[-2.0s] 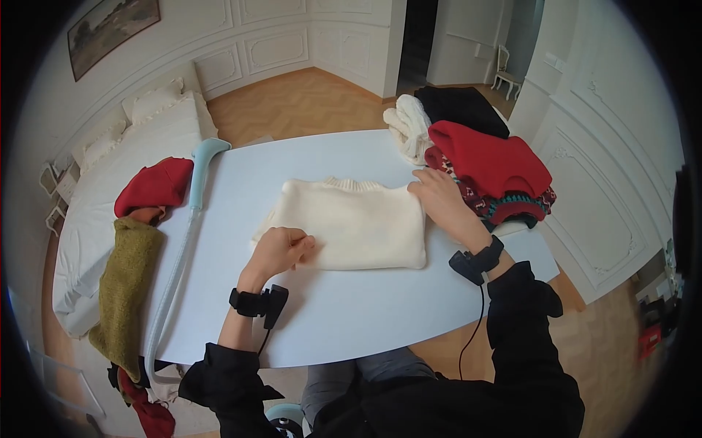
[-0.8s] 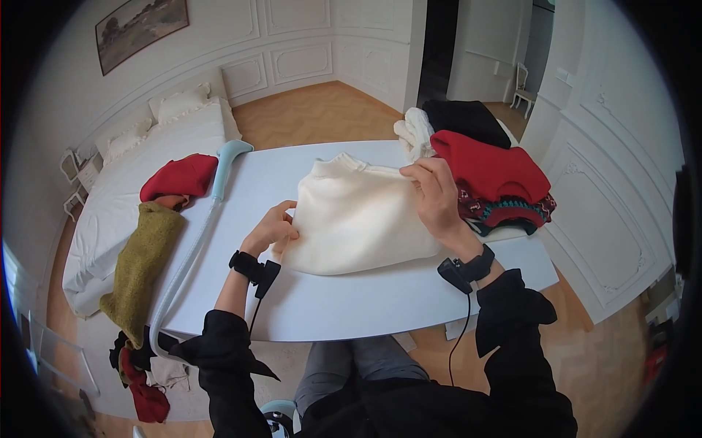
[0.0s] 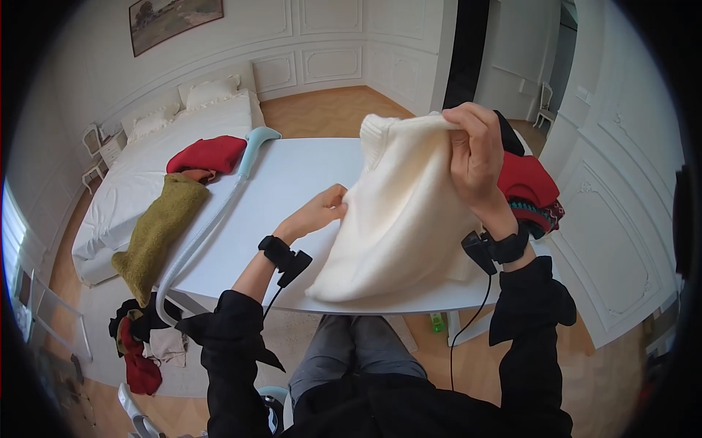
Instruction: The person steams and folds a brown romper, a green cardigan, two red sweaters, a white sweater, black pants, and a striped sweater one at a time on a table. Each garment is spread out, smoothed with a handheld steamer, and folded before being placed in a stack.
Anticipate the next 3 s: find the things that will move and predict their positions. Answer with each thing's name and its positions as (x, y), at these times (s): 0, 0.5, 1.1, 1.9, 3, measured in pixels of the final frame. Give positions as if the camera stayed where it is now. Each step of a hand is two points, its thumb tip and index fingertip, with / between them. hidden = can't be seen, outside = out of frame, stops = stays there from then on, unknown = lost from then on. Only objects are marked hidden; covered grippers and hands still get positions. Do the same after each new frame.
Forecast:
white knit sweater with black lettering: (400, 208) (386, 151) (351, 214) stops
left hand: (348, 212)/(354, 206) (234, 113)/(230, 105) (284, 171)/(286, 158) (310, 218)/(310, 200) (366, 254)/(365, 250)
right hand: (448, 123)/(448, 111) (518, 112)/(521, 94) (397, 136)/(399, 128) (411, 179)/(407, 170) (381, 195)/(369, 198)

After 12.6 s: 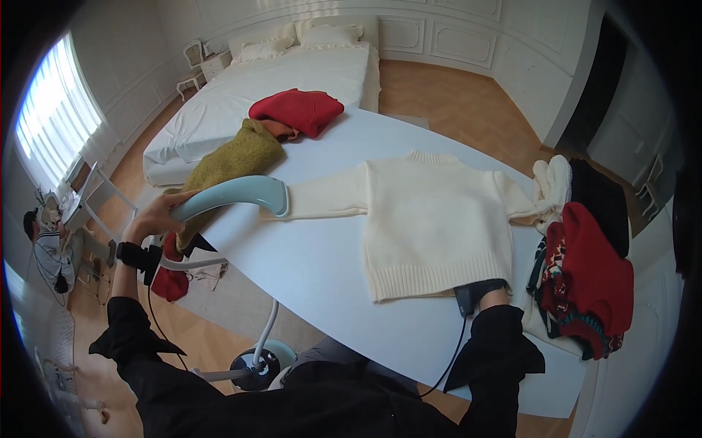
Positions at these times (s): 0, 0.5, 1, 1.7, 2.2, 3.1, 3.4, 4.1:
light blue handheld steamer with hose: (236, 193) (311, 189) (389, 208) (483, 249) (402, 264) (352, 111) (352, 98) (359, 102)
left hand: (179, 230)/(201, 191) (237, 232)/(255, 189) (321, 245)/(346, 200) (426, 276)/(453, 233) (312, 282)/(352, 239) (317, 157)/(321, 119) (331, 128)/(330, 102) (341, 132)/(338, 110)

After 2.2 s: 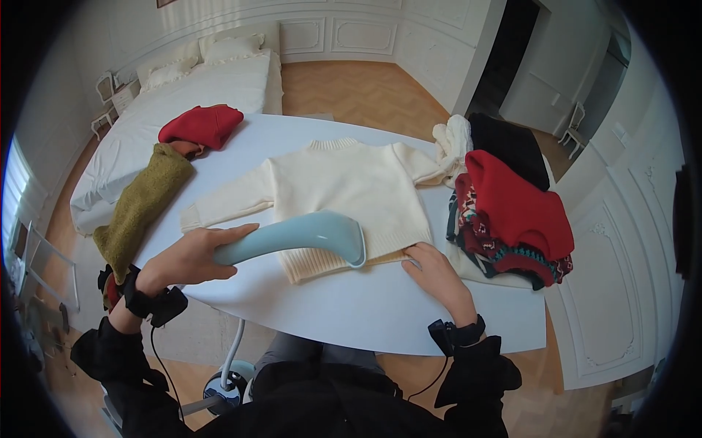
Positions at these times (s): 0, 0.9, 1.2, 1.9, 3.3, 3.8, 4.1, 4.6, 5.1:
white knit sweater with black lettering: (346, 203) (346, 203) (346, 203) (346, 203) (346, 203) (341, 208) (341, 213) (329, 212) (327, 213)
light blue handheld steamer with hose: (302, 233) (243, 114) (247, 105) (255, 108) (251, 119) stops
left hand: (231, 272)/(256, 224) (217, 161)/(217, 127) (230, 135)/(228, 111) (243, 138)/(238, 118) (331, 265)/(349, 236) (277, 189)/(267, 166) (279, 192)/(274, 172) stops
right hand: (408, 262)/(408, 252) (418, 181)/(427, 172) (423, 176)/(433, 167) (416, 173)/(425, 152) (422, 178)/(434, 164) (424, 172)/(430, 163) (424, 171)/(438, 163) (345, 211)/(342, 193) (348, 210)/(344, 198)

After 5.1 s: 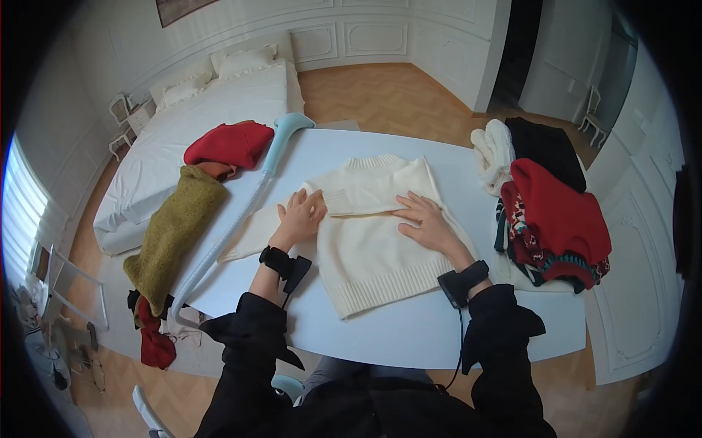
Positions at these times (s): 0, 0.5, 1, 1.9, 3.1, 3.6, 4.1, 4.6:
white knit sweater with black lettering: (378, 233) (375, 233) (395, 238) (391, 233) (401, 259) (405, 260) (392, 261) (387, 260)
left hand: (322, 211)/(318, 192) (254, 248)/(258, 237) (266, 190)/(269, 180) (329, 189)/(302, 174) (319, 275)/(333, 274) (321, 267)/(332, 261) (317, 267)/(331, 257) (326, 253)/(317, 258)
right hand: (400, 229)/(394, 216) (403, 229)/(397, 215) (406, 227)/(400, 216) (441, 197)/(439, 192) (470, 240)/(461, 240) (466, 223)/(464, 204) (454, 243)/(473, 227) (454, 250)/(459, 237)

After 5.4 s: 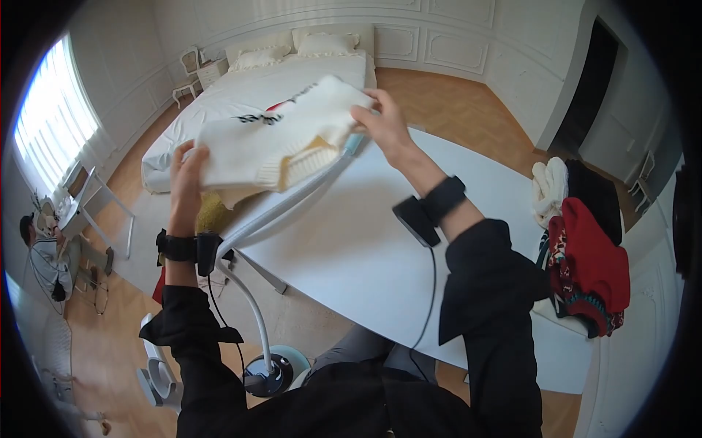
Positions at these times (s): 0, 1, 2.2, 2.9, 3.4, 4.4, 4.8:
white knit sweater with black lettering: (280, 140) (233, 162) (241, 166) stops
black pants: (595, 197) (595, 197) (595, 197) (595, 197) (598, 201) (507, 181) (477, 228)
left hand: (203, 149)/(199, 141) (262, 169)/(253, 146) (248, 183)/(259, 167) (447, 225)/(457, 219) (439, 226)/(448, 227) (441, 199)/(428, 169) (440, 206)/(447, 189)
right hand: (350, 109)/(359, 95) (419, 237)/(414, 227) (428, 241)/(419, 239) (562, 204)/(565, 188) (571, 196)/(595, 187) (533, 161)/(521, 155) (503, 184)/(497, 181)

